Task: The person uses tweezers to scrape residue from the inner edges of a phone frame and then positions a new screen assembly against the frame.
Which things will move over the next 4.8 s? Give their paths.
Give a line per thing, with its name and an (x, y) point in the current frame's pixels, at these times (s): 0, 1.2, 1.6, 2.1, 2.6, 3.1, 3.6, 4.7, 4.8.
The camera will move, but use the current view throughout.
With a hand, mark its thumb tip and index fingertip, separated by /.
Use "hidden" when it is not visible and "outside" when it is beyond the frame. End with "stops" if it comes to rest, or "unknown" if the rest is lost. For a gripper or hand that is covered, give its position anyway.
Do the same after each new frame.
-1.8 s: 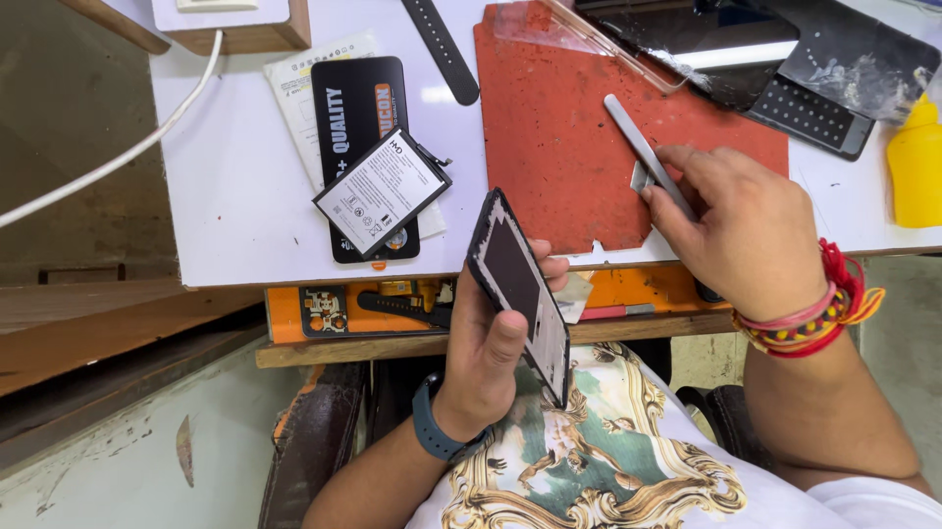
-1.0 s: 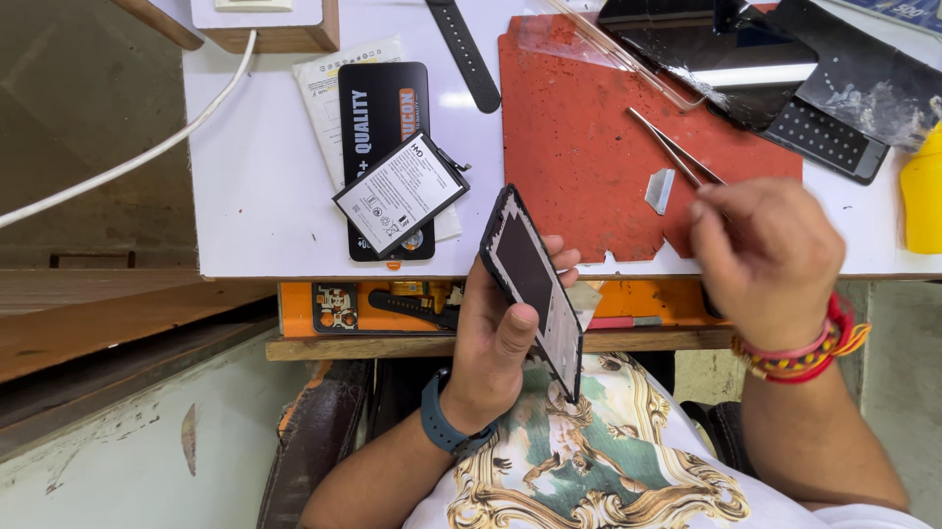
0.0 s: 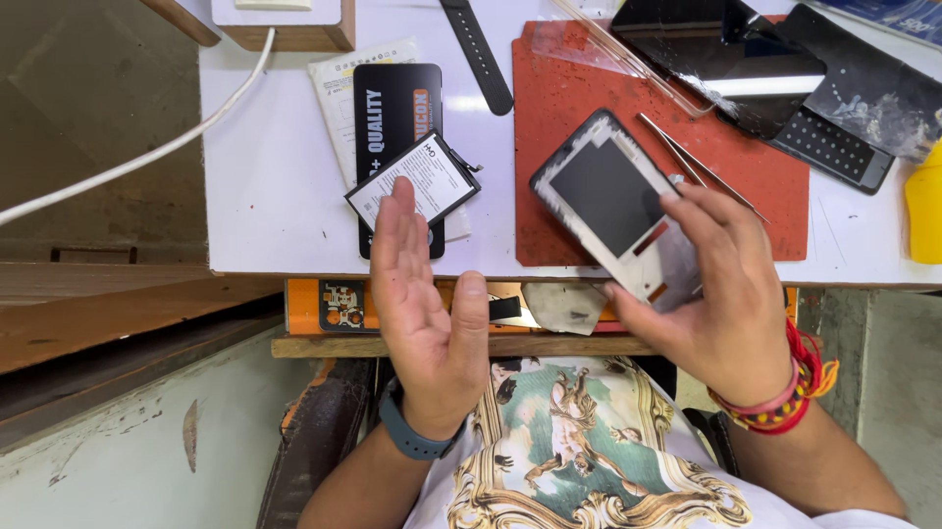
black and silver phone frame: (621, 212) (594, 203) (598, 210) (579, 201) stops
phone battery with white label: (414, 187) (415, 192) (417, 196) (448, 197) (650, 217) (770, 46) (763, 52) stops
new screen assembly with pink and black film: (399, 147) (399, 147) (399, 147) (399, 147) (399, 147) (386, 161) (533, 247) (620, 282) (623, 282)
left hand: (472, 279)/(393, 212) (452, 234)/(374, 164) (455, 228)/(375, 155) (444, 222)/(420, 179) (527, 262)/(506, 222) (436, 190)/(328, 120) (468, 290)/(504, 186) (602, 325)/(621, 262) (607, 327)/(619, 254)
right hand: (615, 289)/(668, 201) (595, 279)/(621, 192) (591, 282)/(626, 186) (633, 248)/(660, 213) (714, 226)/(720, 218) (783, 114)/(795, 85) (742, 182)/(767, 145) (629, 287)/(652, 247) (612, 288)/(636, 250)

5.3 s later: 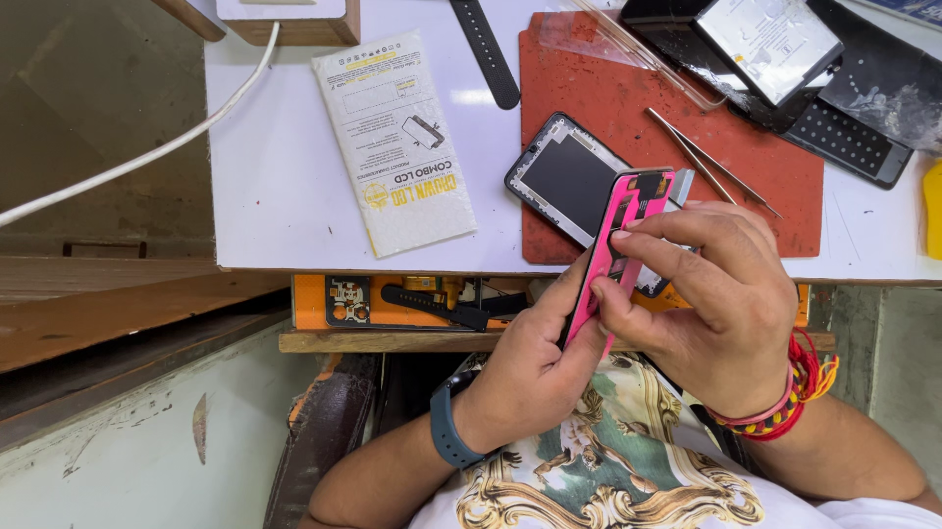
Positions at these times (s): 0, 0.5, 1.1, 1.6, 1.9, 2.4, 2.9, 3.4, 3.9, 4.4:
new screen assembly with pink and black film: (618, 262) (621, 261) (617, 263) (619, 265) (614, 268) (619, 270) (610, 268) (650, 337) (703, 389) (825, 238)
left hand: (604, 319)/(613, 238) (610, 324)/(613, 245) (609, 319)/(619, 247) (606, 321)/(613, 243) (597, 317)/(619, 249) (602, 316)/(616, 250) (587, 309)/(604, 257) (602, 293)/(647, 299) (652, 345)/(699, 395) (583, 296)/(578, 267)
right hand: (603, 280)/(626, 237) (614, 269)/(623, 245) (597, 290)/(617, 267) (619, 283)/(649, 266) (643, 271)/(674, 246) (687, 269)/(709, 257) (784, 237)/(776, 224) (663, 321)/(715, 293) (653, 322)/(789, 328) (710, 321)/(786, 179)

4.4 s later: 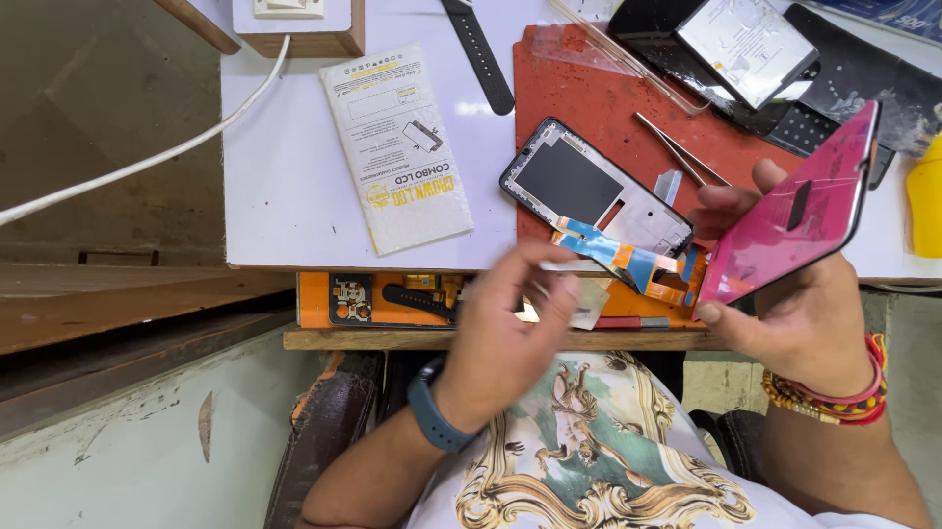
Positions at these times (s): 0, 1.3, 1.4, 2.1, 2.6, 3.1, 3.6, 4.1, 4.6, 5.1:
black and silver phone frame: (596, 203) (609, 212) (612, 208) (613, 208) (608, 210) (604, 207) (616, 210) (720, 253) (740, 251) (746, 244)
new screen assembly with pink and black film: (787, 210) (864, 209) (872, 219) (846, 208) (850, 233) (826, 211) (867, 241) (884, 254) (881, 264) (868, 270)
left hand: (574, 286)/(569, 259) (542, 240)/(607, 101) (557, 255)/(616, 99) (555, 271)/(620, 118) (563, 270)/(614, 117) (561, 270)/(598, 120) (581, 284)/(598, 117) (708, 332)/(733, 172) (750, 338)/(745, 183) (740, 341)/(740, 200)
right hand: (697, 308)/(763, 168) (753, 294)/(844, 150) (769, 295)/(864, 144) (750, 282)/(860, 133) (790, 306)/(868, 123) (778, 293)/(846, 112) (924, 326)/(935, 144) outside/(898, 200) (935, 332)/(883, 196) (860, 332)/(892, 182)

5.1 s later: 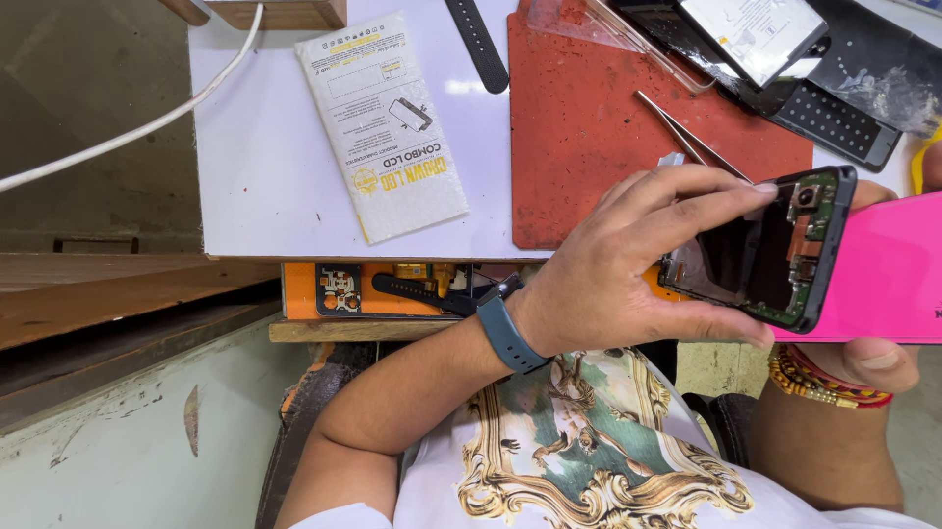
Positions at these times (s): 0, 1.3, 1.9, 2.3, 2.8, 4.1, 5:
black and silver phone frame: (758, 250) (725, 224) (690, 195) (681, 194) (656, 197) (678, 208) (670, 223)
new screen assembly with pink and black film: (879, 275) (869, 263) (906, 244) (868, 236) (852, 279) (798, 284) (763, 255)
left hand: (747, 352)/(756, 204) (670, 256)/(716, 178) (652, 234)/(686, 164) (645, 234)/(680, 163) (603, 264)/(658, 164) (643, 294)/(680, 173) (655, 308)/(687, 135)
right hand: (869, 341)/(908, 182) (877, 322)/(861, 185) (921, 242)/(900, 163) (852, 298)/(882, 141) (753, 320)/(893, 174) (680, 318)/(789, 175) (680, 299)/(759, 181)

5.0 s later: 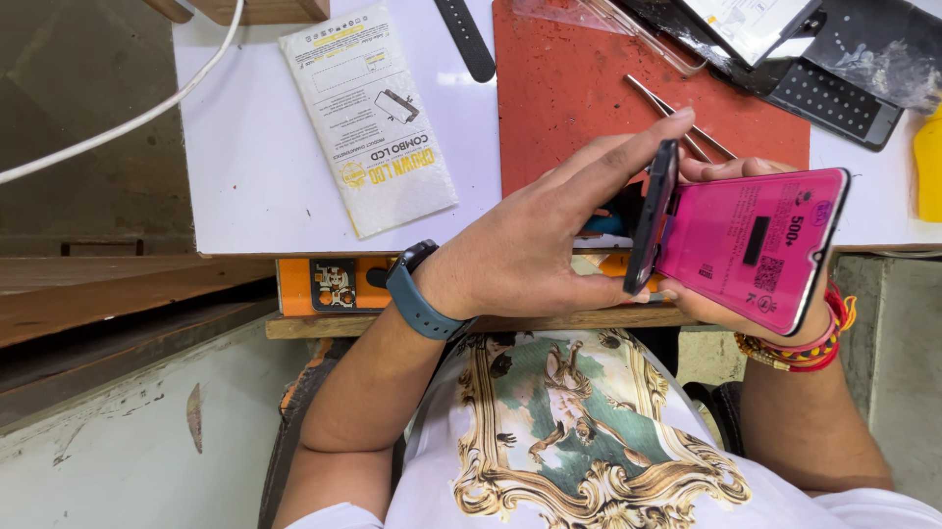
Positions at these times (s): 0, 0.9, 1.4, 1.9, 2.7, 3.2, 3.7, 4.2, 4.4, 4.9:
black and silver phone frame: (651, 216) (666, 270) (665, 232) (661, 276) (679, 287) (659, 299) (658, 302) (650, 292) stops
new screen assembly with pink and black film: (751, 245) (689, 273) (694, 228) (712, 268) (720, 303) (690, 318) (692, 318) (676, 303) (676, 305) (671, 309)
scrap of white adhesive film: hidden hidden hidden (676, 208) (704, 227) (685, 243) (660, 265) (647, 268) (650, 268) (643, 279)
left hand: (641, 302)/(663, 127) (672, 318)/(668, 164) (677, 310)/(720, 308) (650, 353)/(699, 364) (603, 302)/(663, 265) (642, 288)/(650, 265) (635, 285)/(630, 263) (634, 288)/(616, 265) (628, 319)/(626, 260) (623, 294)/(614, 279)
right hand: (669, 293)/(744, 170) (667, 290)/(694, 177) (783, 297)/(677, 215) (734, 320)/(638, 259) (737, 316)/(635, 241) (688, 345)/(628, 273) (689, 347)/(620, 260) (658, 345)/(626, 267) (656, 343)/(623, 263) (657, 357)/(626, 283)

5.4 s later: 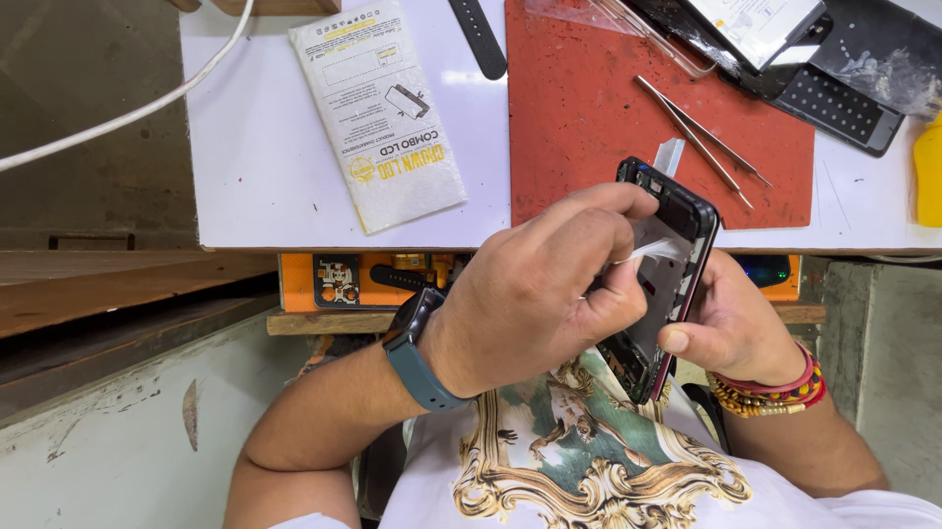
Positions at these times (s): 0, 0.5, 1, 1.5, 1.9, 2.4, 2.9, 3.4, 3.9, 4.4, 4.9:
black and silver phone frame: (659, 281) (674, 282) (685, 276) (651, 284) (599, 308) (603, 324) (609, 325) (603, 324) (605, 325) (598, 320) (599, 315)
new screen assembly with pink and black film: (690, 298) (712, 314) (722, 317) (676, 315) (610, 308) (630, 320) (651, 324) (659, 329) (655, 332) (645, 313) (652, 307)
scrap of white adhesive film: (651, 250) (564, 232) (502, 133) hidden hidden hidden hidden hidden hidden hidden hidden
left hand: (629, 271)/(605, 257) (569, 221)/(556, 225) (485, 144)/(501, 122) (587, 322)/(530, 128) (609, 371)/(584, 193) (612, 392)/(608, 223) (622, 391)/(615, 224) (623, 392)/(611, 214) (622, 387)/(612, 217) (619, 374)/(600, 210) (617, 379)/(595, 211)
right hand: (672, 337)/(626, 261) (710, 324)/(636, 212) (717, 324)/(642, 220) (644, 363)/(618, 250) (602, 402)/(601, 256) (627, 400)/(627, 276) (647, 357)/(641, 340) (660, 333)/(654, 306) (662, 340)/(657, 276) (636, 329)/(711, 287) (621, 321)/(659, 281)

